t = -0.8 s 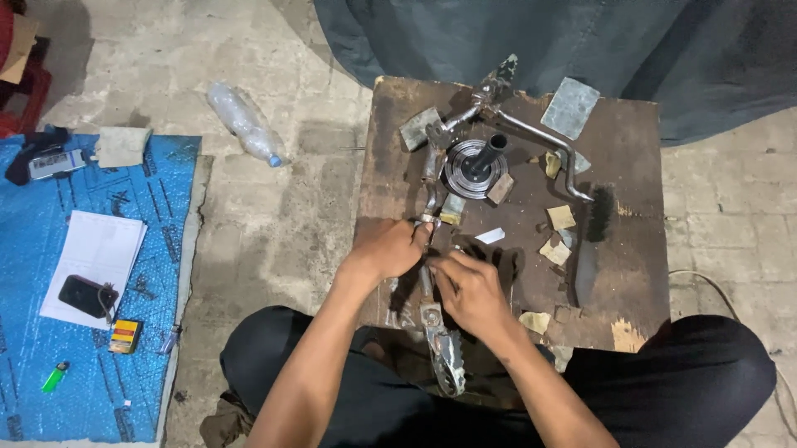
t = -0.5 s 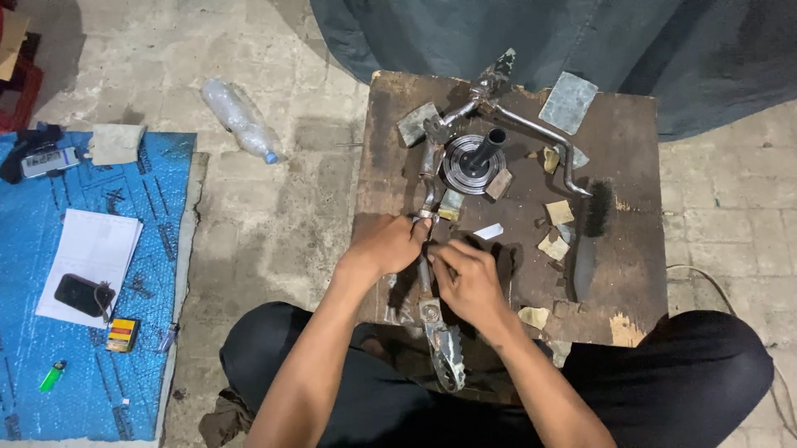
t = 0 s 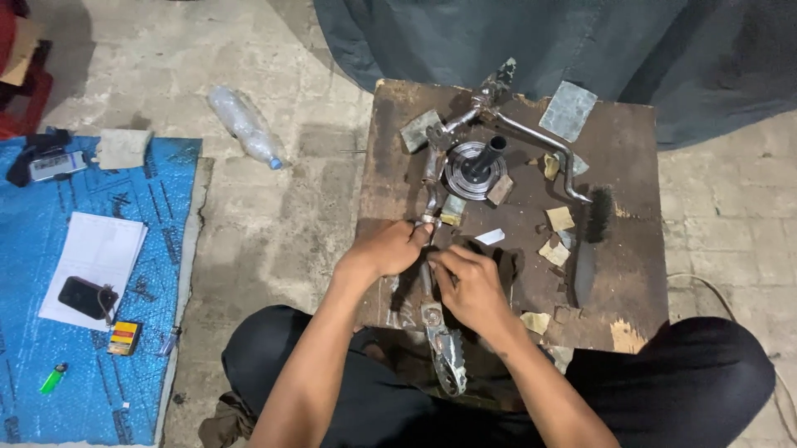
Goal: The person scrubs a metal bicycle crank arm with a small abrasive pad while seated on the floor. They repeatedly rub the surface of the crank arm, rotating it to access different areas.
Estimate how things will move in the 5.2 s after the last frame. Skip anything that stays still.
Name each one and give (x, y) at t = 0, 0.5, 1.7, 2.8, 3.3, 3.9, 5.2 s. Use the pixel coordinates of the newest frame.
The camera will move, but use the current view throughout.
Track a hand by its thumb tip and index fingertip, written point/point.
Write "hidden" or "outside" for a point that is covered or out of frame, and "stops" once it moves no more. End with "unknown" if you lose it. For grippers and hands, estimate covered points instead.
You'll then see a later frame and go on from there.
small abrasive pad: (431, 255) (423, 270) (420, 261) (424, 278) (423, 277) (421, 262) (427, 276)
left hand: (430, 224)/(411, 234) (417, 265)/(411, 270) (413, 265)/(419, 271) (416, 278)/(418, 274) (416, 277)/(417, 275) (411, 264)/(418, 269) (415, 274)/(419, 279)
right hand: (439, 263)/(427, 266) (433, 280)/(428, 276) (425, 263)/(422, 268) (428, 281)/(425, 271) (427, 277)/(427, 273) (424, 262)/(427, 267) (428, 278)/(429, 277)

